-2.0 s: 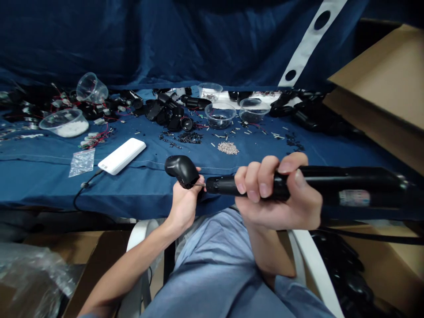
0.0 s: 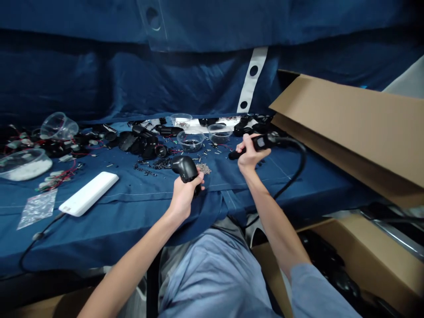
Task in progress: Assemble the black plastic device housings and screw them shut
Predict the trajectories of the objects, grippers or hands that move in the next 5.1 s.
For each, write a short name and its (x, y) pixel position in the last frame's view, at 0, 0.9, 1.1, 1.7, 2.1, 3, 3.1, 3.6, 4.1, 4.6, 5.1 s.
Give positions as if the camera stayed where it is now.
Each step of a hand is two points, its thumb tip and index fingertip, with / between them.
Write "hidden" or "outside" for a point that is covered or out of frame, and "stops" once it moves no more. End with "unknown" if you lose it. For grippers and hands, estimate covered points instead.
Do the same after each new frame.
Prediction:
black electric screwdriver: (255, 146) (305, 185) (306, 187) (305, 194) (308, 194) (309, 203) (300, 205) (268, 192) (284, 195) (277, 192) (256, 183)
assembled black device housing: (186, 170) (189, 184) (189, 185) (189, 187) (191, 182) (186, 183) (186, 183) (288, 126) outside hidden hidden
left hand: (208, 176)/(202, 172) (211, 184)/(205, 177) (209, 184)/(203, 177) (208, 183)/(202, 178) (217, 199)/(206, 176) (215, 217)/(201, 172) (212, 218)/(201, 174) unknown
right hand: (249, 136)/(252, 142) (296, 170)/(292, 179) (296, 170)/(291, 182) (296, 178)/(289, 187) (307, 175)/(303, 187) (288, 191)/(284, 203) (286, 192)/(282, 205) (287, 177)/(281, 183) (303, 181)/(298, 188) (292, 180)/(285, 184) (269, 179)/(267, 193)

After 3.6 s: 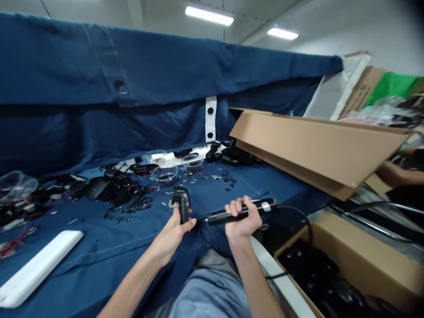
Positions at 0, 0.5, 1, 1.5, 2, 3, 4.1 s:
black electric screwdriver: (238, 212) (257, 210) (249, 210) (232, 204) (234, 201) stops
assembled black device housing: (225, 159) (296, 95) hidden hidden hidden hidden hidden
right hand: (244, 196)/(244, 202) (261, 196)/(260, 202) (257, 195)/(252, 201) (241, 197)/(243, 212) (241, 159)/(246, 156) unknown

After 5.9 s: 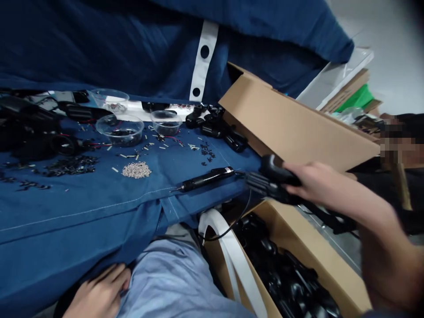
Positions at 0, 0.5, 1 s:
bunch of black housing shells: (275, 181) (261, 164) (251, 151)

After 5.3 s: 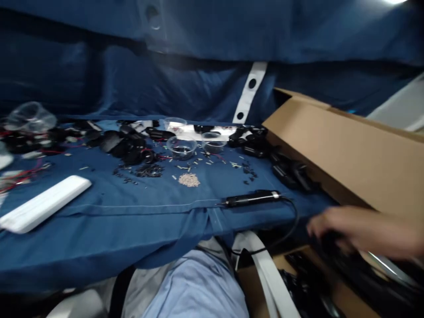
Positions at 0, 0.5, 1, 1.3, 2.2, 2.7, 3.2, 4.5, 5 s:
open black housing shell: hidden hidden (208, 189) (162, 209) (162, 209) (173, 206) (177, 204) (175, 201) (173, 200)
black cover with motor and red wires: hidden hidden (52, 215) (121, 223) (123, 240) (131, 239) (138, 235) stops

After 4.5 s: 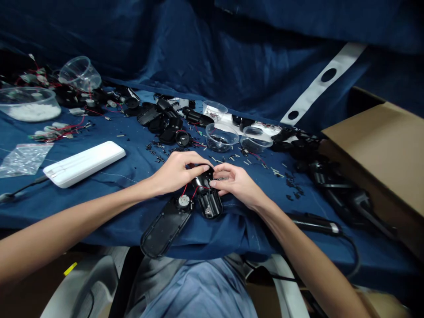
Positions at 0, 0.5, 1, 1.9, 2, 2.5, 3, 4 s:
open black housing shell: (207, 194) (205, 193) (206, 189) (202, 181) (201, 182) (198, 185) (198, 176) (198, 176)
small black plastic piece: hidden hidden hidden hidden hidden hidden (224, 146) (211, 167)
left hand: (208, 167)/(215, 168) (208, 166)/(215, 167) (206, 164)/(213, 165) (214, 178)/(209, 169) (212, 178)/(207, 171) (211, 180)/(209, 172) (210, 173)/(210, 167) (212, 171)/(211, 163)
right hand: (208, 184)/(211, 174) (205, 183)/(210, 175) (208, 179)/(207, 177) (209, 171)/(205, 172) (215, 160)/(210, 165) (208, 138)/(211, 134) (224, 146)/(227, 147) (219, 178)/(208, 176)

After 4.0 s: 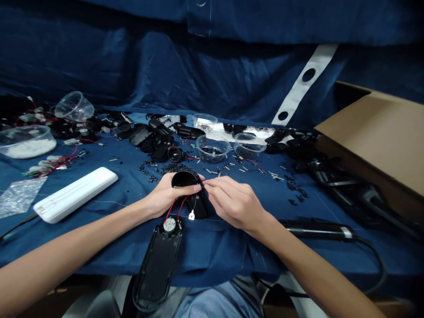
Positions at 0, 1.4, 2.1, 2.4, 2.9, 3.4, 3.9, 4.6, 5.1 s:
open black housing shell: (191, 193) (191, 194) (190, 202) (190, 203) (187, 199) (189, 192) (188, 195) (188, 195) (193, 191)
black cover with motor and red wires: (159, 262) (160, 261) (153, 268) (151, 269) (146, 266) (155, 260) (156, 261) (156, 261) (161, 257)
small black plastic piece: (201, 183) (202, 187) (203, 198) (201, 198) (201, 193) hidden hidden hidden hidden
left hand: (202, 188)/(203, 178) (203, 190)/(202, 177) (204, 199)/(201, 180) (203, 201)/(201, 182) (203, 201)/(202, 185) (194, 184)/(195, 176) (194, 187)/(193, 176) (193, 187)/(192, 178) (193, 201)/(198, 175)
right hand: (211, 194)/(200, 193) (201, 193)/(205, 189) (201, 204)/(195, 173) (200, 204)/(195, 173) (196, 199)/(194, 174) (183, 222)/(188, 217) (194, 214)/(196, 198) (192, 201)/(193, 201) (196, 194)/(201, 197)

